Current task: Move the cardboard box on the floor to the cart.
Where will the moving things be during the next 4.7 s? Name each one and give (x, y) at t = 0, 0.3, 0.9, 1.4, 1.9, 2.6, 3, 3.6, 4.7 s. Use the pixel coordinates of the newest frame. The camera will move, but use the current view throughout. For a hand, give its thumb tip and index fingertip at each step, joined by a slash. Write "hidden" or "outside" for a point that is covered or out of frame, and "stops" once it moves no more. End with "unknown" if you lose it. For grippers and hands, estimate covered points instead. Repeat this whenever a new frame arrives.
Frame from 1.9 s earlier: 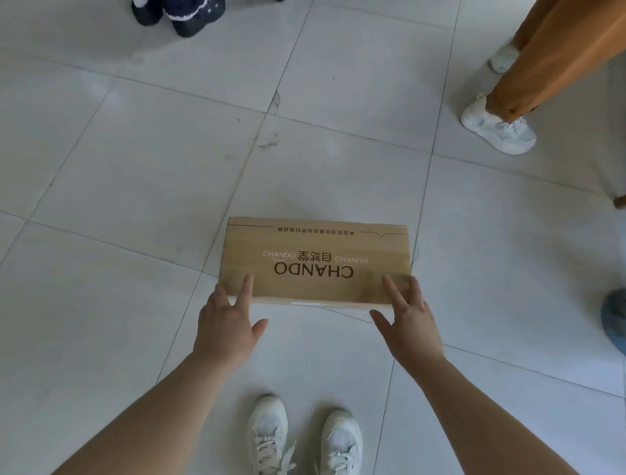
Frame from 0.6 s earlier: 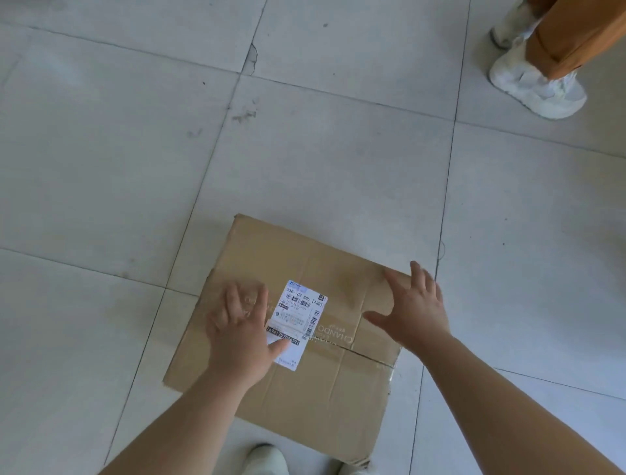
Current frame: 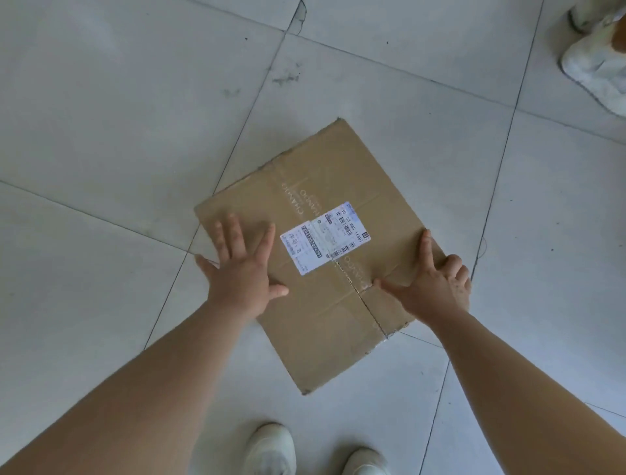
CHANDO cardboard box with white label: (328, 253) (289, 232) (178, 244) hidden hidden hidden hidden hidden hidden
left hand: (289, 285)/(269, 219) (283, 328)/(238, 261) outside unknown
right hand: (373, 278)/(430, 229) (332, 285)/(370, 235) (216, 384)/(300, 236) unknown

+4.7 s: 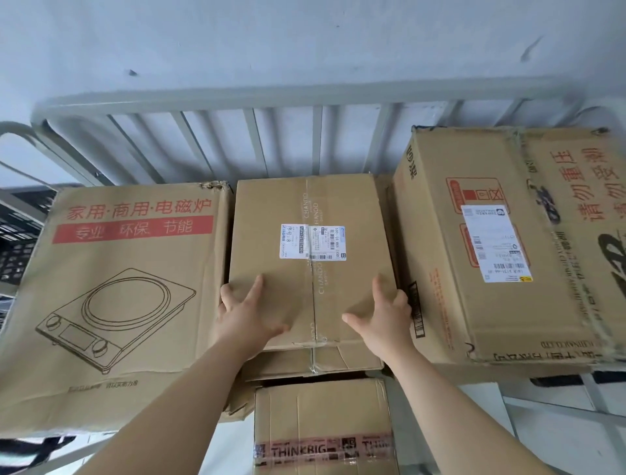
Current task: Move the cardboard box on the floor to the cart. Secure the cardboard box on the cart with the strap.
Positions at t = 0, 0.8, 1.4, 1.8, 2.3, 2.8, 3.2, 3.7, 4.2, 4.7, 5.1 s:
black elastic strap with hooks: outside outside outside outside outside outside outside outside (588, 61) (474, 274) (273, 417)
left hand: (288, 325)/(261, 273) (224, 356)/(211, 330) outside outside outside unknown
right hand: (343, 311)/(378, 274) (344, 342)/(360, 295) outside outside outside outside unknown

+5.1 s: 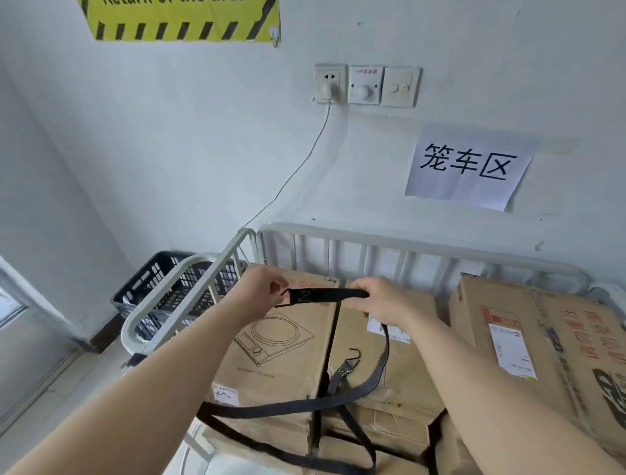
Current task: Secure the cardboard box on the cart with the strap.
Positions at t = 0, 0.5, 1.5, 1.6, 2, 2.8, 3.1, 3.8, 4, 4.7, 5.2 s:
black elastic strap with hooks: (379, 362) (276, 273) (267, 298) (260, 302) (272, 309) (425, 333) (517, 373) outside outside outside outside
left hand: (280, 296)/(286, 285) (253, 270)/(256, 267) (209, 279)/(217, 251) (210, 279)/(217, 251) (208, 279)/(214, 253) (379, 316)/(382, 307) (430, 337)/(424, 342) outside outside outside outside
right hand: (342, 303)/(346, 301) (273, 281)/(269, 260) (246, 258)/(243, 261) (245, 255)/(241, 257) (262, 262)/(262, 269) (464, 339)/(484, 364) (625, 398)/outside outside outside outside outside

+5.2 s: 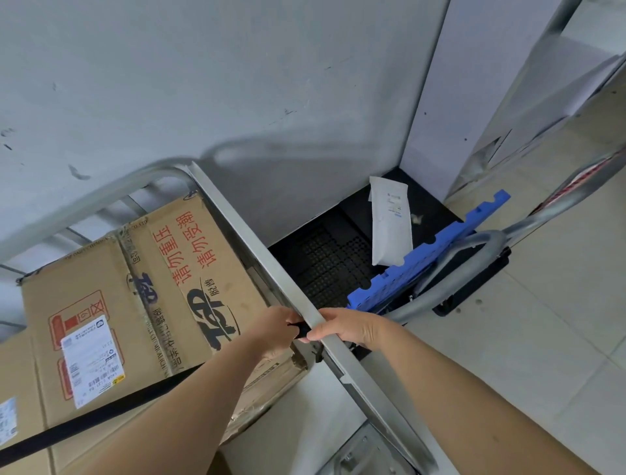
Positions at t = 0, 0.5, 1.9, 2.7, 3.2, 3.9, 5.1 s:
black elastic strap with hooks: (301, 329) (302, 337) (240, 432) outside outside outside outside
left hand: (293, 327)/(307, 327) (277, 339)/(290, 339) outside outside outside outside outside
right hand: (303, 341)/(296, 330) (358, 370)/(380, 382) (324, 413)/(335, 413) outside outside outside outside

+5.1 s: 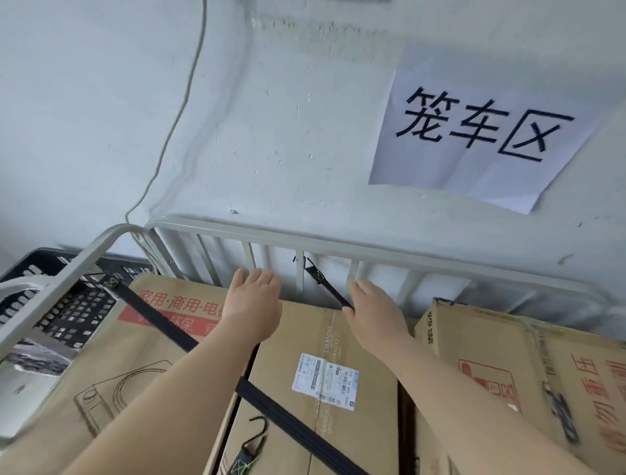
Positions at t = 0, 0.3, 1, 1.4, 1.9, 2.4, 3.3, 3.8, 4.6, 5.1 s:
black elastic strap with hooks: (245, 460) (245, 460) outside outside outside outside outside outside outside outside
left hand: (280, 294)/(277, 269) (254, 398)/(250, 383) outside outside outside outside outside outside outside outside
right hand: (345, 303)/(351, 295) (344, 390)/(347, 362) outside/(285, 470) outside/(297, 472) outside outside outside outside outside outside

